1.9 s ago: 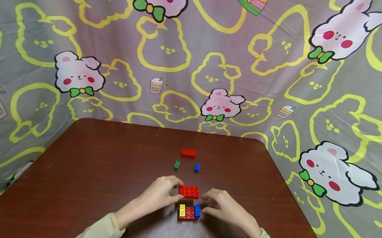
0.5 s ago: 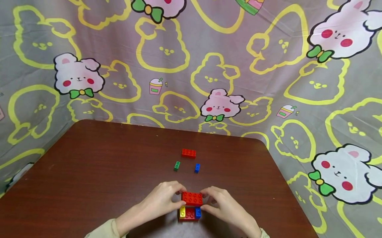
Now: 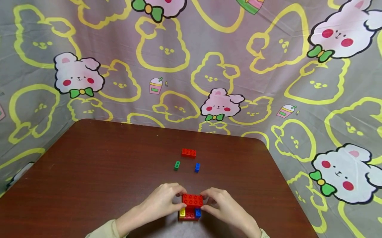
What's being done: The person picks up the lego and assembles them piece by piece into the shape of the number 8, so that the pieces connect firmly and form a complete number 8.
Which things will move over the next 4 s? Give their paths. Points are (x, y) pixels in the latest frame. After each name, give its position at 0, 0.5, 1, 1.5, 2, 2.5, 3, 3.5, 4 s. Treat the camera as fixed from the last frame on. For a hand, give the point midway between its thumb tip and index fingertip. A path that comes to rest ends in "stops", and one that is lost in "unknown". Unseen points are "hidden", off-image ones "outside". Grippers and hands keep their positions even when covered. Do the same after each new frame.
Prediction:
red 2x4 lego brick: (192, 200) (192, 204) (192, 205) (191, 207) stops
left hand: (186, 201) (185, 205) (185, 207) (185, 208) (185, 210) stops

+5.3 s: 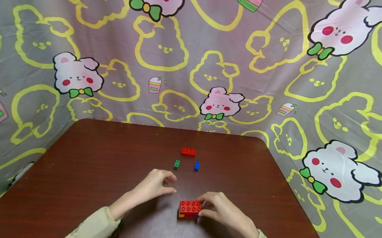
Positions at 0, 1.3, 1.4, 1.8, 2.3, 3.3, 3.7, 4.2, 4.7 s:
small green lego brick: (177, 164) (177, 164) (177, 164) (176, 164) (177, 164) (177, 164) (176, 165) (176, 170) (176, 176)
left hand: (175, 187) (176, 166) (176, 166) (177, 165) (178, 165) (178, 166) (177, 166) (177, 172) (177, 180)

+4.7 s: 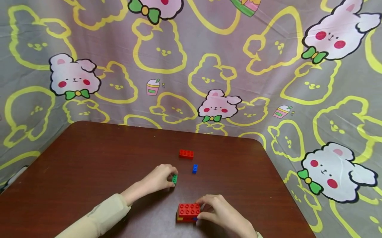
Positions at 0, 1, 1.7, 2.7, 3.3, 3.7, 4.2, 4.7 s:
small green lego brick: (175, 178) (178, 190) (180, 196) (182, 203) (182, 206) stops
left hand: (175, 182) (179, 193) (182, 199) (183, 206) (184, 209) stops

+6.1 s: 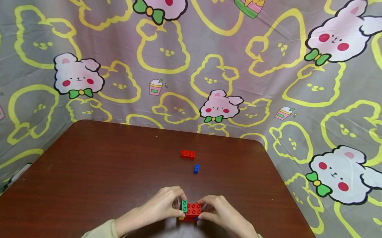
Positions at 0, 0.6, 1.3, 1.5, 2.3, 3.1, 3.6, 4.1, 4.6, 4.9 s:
right hand: (196, 212) (196, 212) (196, 212) (196, 211) (200, 189) (202, 176) (200, 171) (198, 169) stops

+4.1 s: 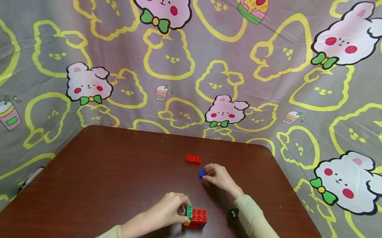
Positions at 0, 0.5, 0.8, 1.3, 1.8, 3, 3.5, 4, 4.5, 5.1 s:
small blue lego brick: (202, 174) (202, 173) (202, 173) (202, 174) (202, 175) (202, 185) (203, 189) (205, 195) (206, 199) (206, 202)
right hand: (203, 174) (202, 174) (201, 174) (202, 175) (202, 176) (202, 186) (202, 190) (204, 196) (205, 201) (205, 205)

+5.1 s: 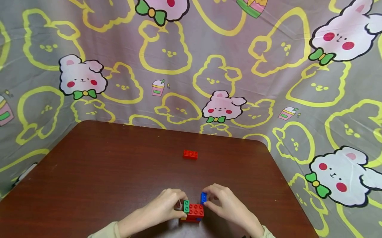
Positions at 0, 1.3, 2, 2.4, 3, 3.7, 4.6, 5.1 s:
small blue lego brick: (204, 198) (204, 203) (203, 206) stops
left hand: (186, 212) (186, 212) (187, 212) (187, 212) (186, 212) (186, 212) (184, 211) (182, 185)
right hand: (202, 200) (204, 205) (202, 208) stops

